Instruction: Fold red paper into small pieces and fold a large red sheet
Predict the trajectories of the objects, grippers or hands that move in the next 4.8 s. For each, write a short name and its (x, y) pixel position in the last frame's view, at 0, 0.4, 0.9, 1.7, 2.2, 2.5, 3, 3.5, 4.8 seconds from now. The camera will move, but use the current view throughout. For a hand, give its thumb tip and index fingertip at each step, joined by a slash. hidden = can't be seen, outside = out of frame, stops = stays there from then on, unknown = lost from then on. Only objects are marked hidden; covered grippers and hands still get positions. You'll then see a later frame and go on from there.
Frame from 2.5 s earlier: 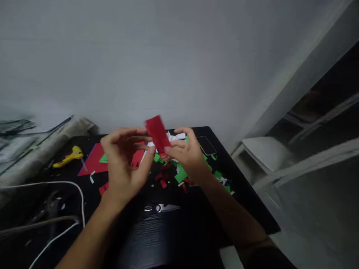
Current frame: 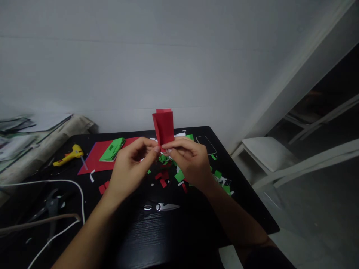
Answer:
folded red paper strip: (164, 129) (166, 130) (163, 135) (164, 144) (163, 147) (163, 148) (162, 144) (163, 146) (151, 135)
left hand: (160, 148)/(159, 149) (161, 147)/(155, 144) (161, 149)/(157, 148) (157, 151)/(150, 156) (158, 155)/(152, 158) (160, 155)/(152, 158) (158, 152)/(156, 144) (160, 151)/(161, 147) (148, 150)/(136, 126)
right hand: (167, 150)/(163, 148) (166, 150)/(162, 149) (166, 150)/(172, 148) (165, 154)/(171, 140) (166, 153)/(169, 140) (167, 153)/(168, 141) (165, 154)/(167, 141) (163, 156)/(167, 141) (164, 157)/(156, 158)

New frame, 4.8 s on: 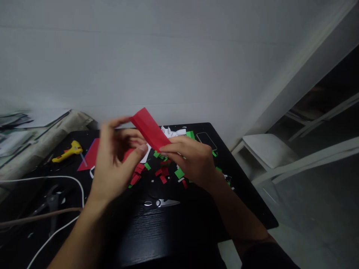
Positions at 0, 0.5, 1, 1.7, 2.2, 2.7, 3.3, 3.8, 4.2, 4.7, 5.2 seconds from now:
folded red paper strip: (151, 130) (154, 128) (145, 136) (143, 141) (143, 136) (145, 132) (146, 130) (151, 127) (151, 125) (151, 122) (155, 121)
left hand: (147, 146)/(135, 121) (158, 162)/(161, 145) (157, 159)/(159, 152) (154, 157)/(158, 154) (155, 156)/(159, 154) (156, 158)/(159, 153) (156, 154)/(158, 152) (156, 153)/(160, 151) (155, 152)/(160, 149) (152, 150)/(155, 147) (155, 152)/(158, 148)
right hand: (165, 153)/(156, 154) (172, 156)/(159, 156) (174, 155)/(164, 156) (171, 155)/(164, 156) (169, 153)/(166, 155) (169, 151)/(166, 155) (168, 151)/(164, 153) (168, 149)/(162, 150) (169, 149)/(163, 151) (169, 147)/(166, 146) (168, 148)/(163, 148)

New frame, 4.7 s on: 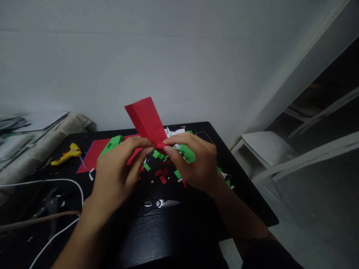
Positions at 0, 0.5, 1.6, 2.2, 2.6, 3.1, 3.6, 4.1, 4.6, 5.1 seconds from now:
folded red paper strip: (148, 123) (151, 122) (156, 159) (155, 155) (155, 153) (158, 147) (158, 143) (159, 145) (165, 166) (168, 171)
left hand: (150, 151)/(153, 148) (152, 153)/(155, 149) (149, 155)/(155, 154) (148, 153)/(154, 147) (149, 154)/(155, 142) (154, 152)/(147, 138) (157, 153)/(152, 145) (155, 153)/(158, 144) (151, 145)/(154, 151) (159, 148)/(160, 154)
right hand: (167, 148)/(163, 147) (165, 149)/(161, 149) (160, 169)/(159, 159) (156, 165)/(159, 155) (159, 161)/(162, 152) (157, 158)/(161, 151) (160, 157)/(158, 150) (163, 154)/(161, 152) (172, 161)/(169, 154) (169, 155)/(162, 144)

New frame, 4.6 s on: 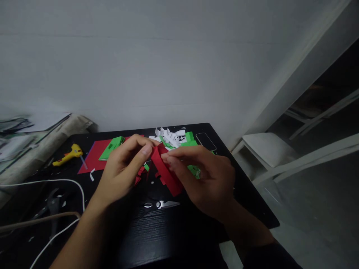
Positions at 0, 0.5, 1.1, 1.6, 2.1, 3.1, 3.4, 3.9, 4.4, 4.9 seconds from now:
folded red paper strip: (164, 167) (167, 172) (167, 175) (167, 184) (164, 184) (165, 188) (166, 185) (153, 183) (153, 173) (158, 167)
left hand: (150, 147)/(154, 152) (158, 150)/(159, 156) (154, 163)/(166, 158) (154, 168)/(162, 172) (154, 165)/(162, 165) (159, 177)/(161, 166) (157, 175)/(160, 167) (156, 177)/(155, 170) (152, 169)/(158, 169) (151, 167)/(153, 154)
right hand: (171, 162)/(168, 156) (168, 156)/(162, 146) (170, 152)/(166, 149) (168, 160)/(161, 158) (166, 163)/(161, 160) (167, 166)/(164, 156) (167, 166)/(167, 158) (177, 163)/(160, 159) (168, 168)/(167, 166) (167, 167)/(165, 158)

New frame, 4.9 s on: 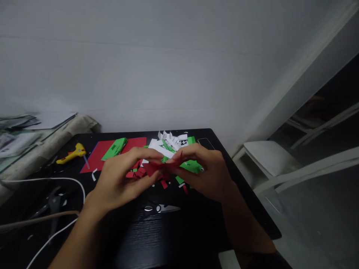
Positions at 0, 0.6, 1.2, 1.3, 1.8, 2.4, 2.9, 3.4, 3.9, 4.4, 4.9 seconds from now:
folded red paper strip: (164, 169) (163, 163) (168, 157) (169, 157) (170, 157) (169, 154) (171, 161) (171, 161) (171, 161) (171, 166) (171, 161)
left hand: (156, 169)/(160, 157) (149, 158)/(161, 158) (161, 163)/(171, 162) (160, 163)/(170, 162) (166, 163)/(176, 156) (170, 162)/(170, 148) (168, 156)/(170, 152) (167, 156)/(167, 154) (167, 157)/(167, 158) (163, 153)/(165, 152) (167, 156)/(168, 152)
right hand: (173, 170)/(172, 161) (174, 165)/(169, 147) (175, 158)/(170, 154) (175, 157)/(171, 150) (179, 154)/(173, 150) (179, 151)/(173, 148) (176, 152)/(171, 152) (173, 153)/(173, 156) (173, 154)/(173, 158) (172, 155)/(172, 151) (174, 153)/(171, 154)

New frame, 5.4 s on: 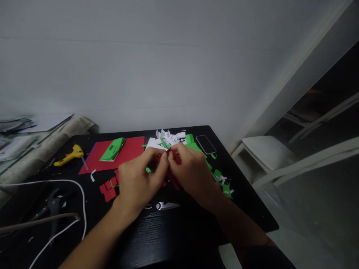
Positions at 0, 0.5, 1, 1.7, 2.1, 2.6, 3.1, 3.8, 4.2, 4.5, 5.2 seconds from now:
folded red paper strip: (169, 160) (165, 168) (164, 145) (153, 142) (150, 147) (155, 145) (160, 147) (166, 144) (170, 143) (171, 142) (169, 146)
left hand: (165, 156)/(165, 156) (158, 151)/(161, 149) (160, 150)/(161, 147) (162, 152)/(159, 147) (161, 153)/(159, 149) (161, 153)/(159, 151) (163, 152)/(157, 157) (166, 157)/(160, 145) (160, 153)/(159, 144) (159, 154)/(159, 142) (165, 152)/(164, 159)
right hand: (172, 152)/(171, 157) (168, 154)/(162, 143) (168, 151)/(174, 138) (165, 154)/(164, 148) (168, 151)/(167, 152) (170, 156)/(167, 148) (166, 153)/(166, 152) (167, 152)/(171, 150) (168, 150)/(172, 151) (167, 152)/(168, 151) (166, 155)/(167, 153)

